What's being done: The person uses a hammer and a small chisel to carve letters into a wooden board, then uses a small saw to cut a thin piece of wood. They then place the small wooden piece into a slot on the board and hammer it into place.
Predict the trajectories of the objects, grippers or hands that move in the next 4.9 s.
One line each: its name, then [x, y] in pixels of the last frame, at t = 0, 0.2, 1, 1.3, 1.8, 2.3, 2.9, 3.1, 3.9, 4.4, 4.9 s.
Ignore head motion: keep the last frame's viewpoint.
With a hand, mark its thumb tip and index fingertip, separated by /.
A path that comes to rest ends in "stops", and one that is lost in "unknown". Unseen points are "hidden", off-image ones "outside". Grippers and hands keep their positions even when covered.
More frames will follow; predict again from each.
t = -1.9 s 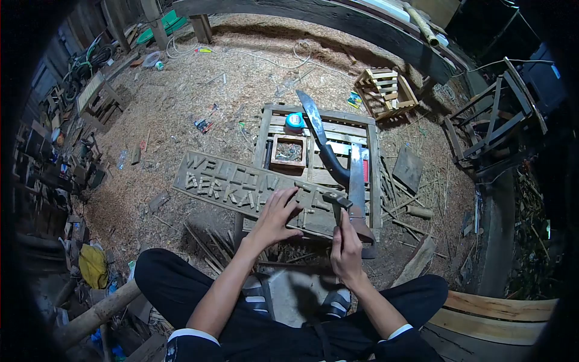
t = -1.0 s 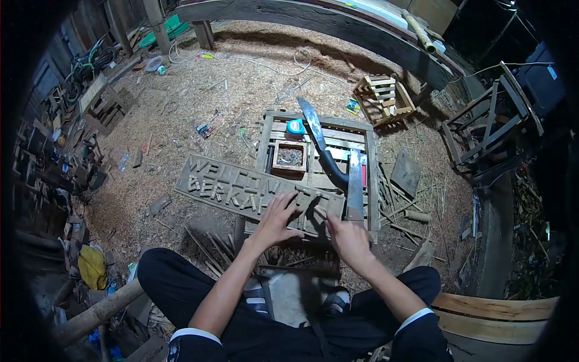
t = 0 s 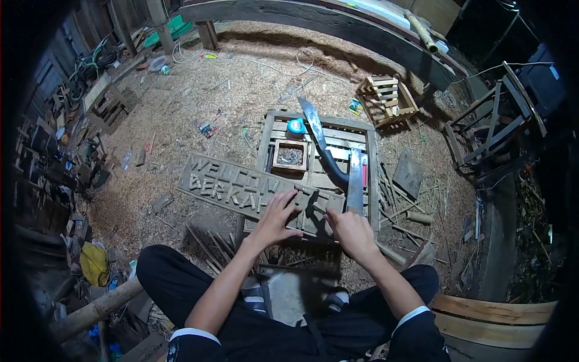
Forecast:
wooden-handled hammer: [333, 215] [334, 215] [332, 220] [333, 221] [333, 223] [325, 231] [324, 230] [325, 229] [334, 220] [343, 218] [342, 214]
left hand: [300, 232]/[300, 205] [299, 233]/[300, 206] [299, 232]/[300, 206] [299, 232]/[300, 206] [298, 234]/[300, 207] [295, 234]/[301, 207] [294, 233]/[300, 206] [295, 233]/[301, 206] [297, 233]/[300, 206] [304, 230]/[305, 206] [312, 216]/[306, 209]
right hand: [327, 214]/[333, 211] [328, 216]/[331, 209] [329, 219]/[331, 213] [327, 221]/[329, 214] [330, 227]/[329, 216] [329, 235]/[335, 219] [328, 234]/[335, 220] [326, 233]/[331, 220] [330, 234]/[328, 212] [348, 221]/[352, 203] [345, 219]/[352, 198]

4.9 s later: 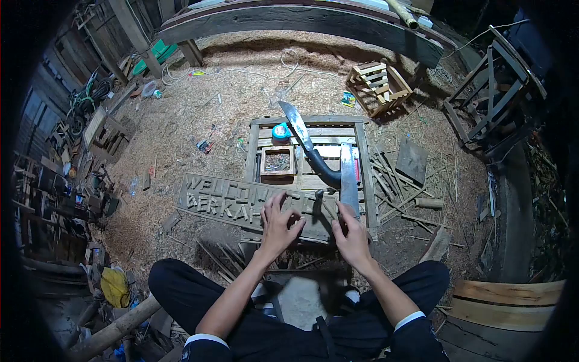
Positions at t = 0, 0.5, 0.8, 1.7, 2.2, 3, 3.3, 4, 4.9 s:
wooden-handled hammer: [331, 215] [326, 206] [322, 184] [318, 175] [326, 186] [338, 175] stops
thin wooden strip: hidden hidden hidden hidden hidden hidden hidden [317, 182] [348, 197]
left hand: [303, 220]/[297, 214] [304, 219]/[296, 215] [290, 207]/[286, 196] [313, 207]/[310, 188] [315, 241]/[314, 194] [327, 235]/[323, 189] [330, 219]/[324, 187] [308, 192]/[306, 172] [313, 237]/[310, 214]
right hand: [336, 219]/[341, 197] [328, 211]/[332, 189] [325, 192]/[323, 163] [322, 195]/[320, 168] [341, 220]/[344, 185] [368, 198]/[360, 179] [353, 198]/[350, 178] [326, 198]/[317, 187] [344, 212]/[348, 205]

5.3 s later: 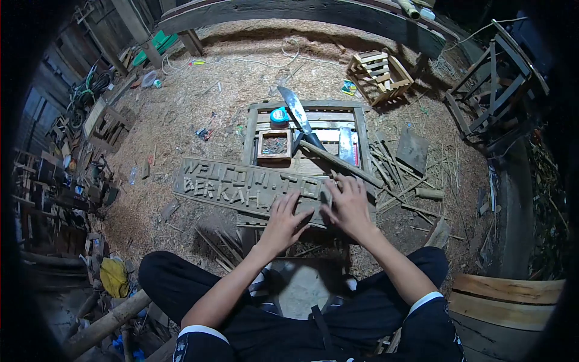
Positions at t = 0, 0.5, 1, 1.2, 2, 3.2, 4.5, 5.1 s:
wooden sign board with raised letters: [251, 190] [257, 192] [250, 214] [248, 221] [241, 224] [256, 204] stops
thin wooden strip: [341, 183] [335, 186] [329, 190] [329, 190] [304, 176] [313, 190] [330, 213] [332, 208]
left hand: [307, 224]/[312, 206] [286, 232]/[294, 186] [270, 242]/[287, 197] [268, 252]/[284, 202] [275, 249]/[283, 197] [299, 232]/[298, 179] [294, 222]/[293, 210] [294, 216]/[294, 204]
right hand: [328, 199]/[332, 177] [313, 235]/[304, 178] [299, 262]/[291, 213] [301, 262]/[288, 218] [307, 179]/[300, 166] [334, 194]/[335, 189] [325, 216]/[315, 207] [320, 214]/[312, 206]

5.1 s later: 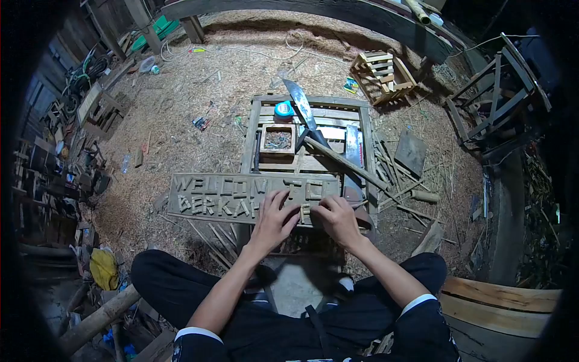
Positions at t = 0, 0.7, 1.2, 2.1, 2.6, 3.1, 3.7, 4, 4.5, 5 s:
thin wooden strip: [337, 208] [340, 206] [338, 205] [337, 211] [317, 207] [339, 226] [351, 218] [354, 210] [332, 193] [306, 195]
left hand: [296, 215]/[298, 202] [300, 220]/[301, 210] [299, 219]/[301, 210] [300, 219]/[300, 197] [315, 216]/[314, 201] [336, 201]/[337, 197] [348, 203]/[350, 206] [351, 203]/[351, 208] [333, 191]/[329, 195] [314, 193]/[312, 195]
right hand: [323, 214]/[316, 205] [315, 212]/[315, 206] [313, 212]/[317, 208] [313, 215]/[314, 206] [320, 206]/[321, 201] [344, 200]/[342, 196] [356, 207]/[353, 205] [357, 205]/[354, 204] [368, 180]/[375, 162] [366, 181]/[371, 169]

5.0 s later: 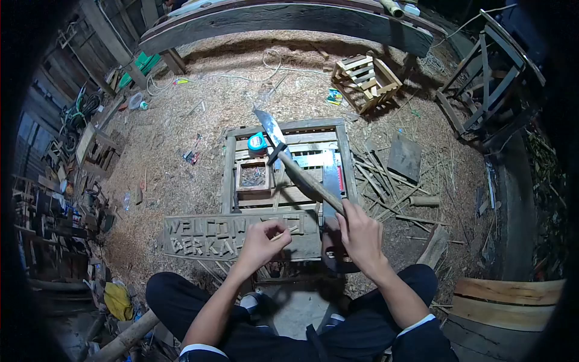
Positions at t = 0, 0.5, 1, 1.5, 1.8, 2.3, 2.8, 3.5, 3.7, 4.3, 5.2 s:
wooden-handled hammer: [312, 183] [289, 185] [287, 193] stops
hand saw with brown handle: [332, 206] [332, 206] [334, 206] [340, 213] [360, 225] [373, 235] [372, 236] [367, 242] [368, 240] [366, 244] [368, 247]
thin wooden strip: [279, 235] [267, 236] [277, 245] [279, 250] [312, 256] [361, 244] [359, 244] [363, 243] stops
left hand: [287, 231]/[286, 233] [271, 233]/[269, 233] [280, 243]/[277, 239] [288, 247]/[286, 241] [319, 256]/[317, 248] [364, 244]/[357, 238] [363, 244]/[358, 238] [366, 243]/[363, 237] [362, 245]/[365, 237] [356, 247]/[363, 237] [362, 242]/[362, 237]
right hand: [338, 215]/[344, 200] [285, 227]/[294, 198] [320, 263]/[329, 242] [328, 262]/[334, 240] [351, 273]/[364, 263] [364, 282]/[377, 271] [363, 287]/[378, 274] [364, 290]/[380, 272] [364, 290]/[380, 270] [367, 284]/[377, 270] [367, 283]/[377, 268]

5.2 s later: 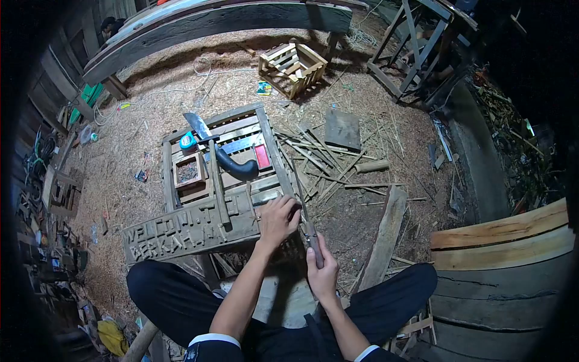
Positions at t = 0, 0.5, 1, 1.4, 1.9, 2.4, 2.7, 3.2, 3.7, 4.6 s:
right hand: [309, 247]/[319, 231] [311, 245]/[319, 231] [314, 252]/[323, 236] [312, 246]/[320, 231] [314, 253]/[321, 238] [311, 242]/[319, 227] [314, 242]/[319, 229] [318, 259]/[322, 244] [315, 240]/[320, 227] [314, 241]/[319, 227]

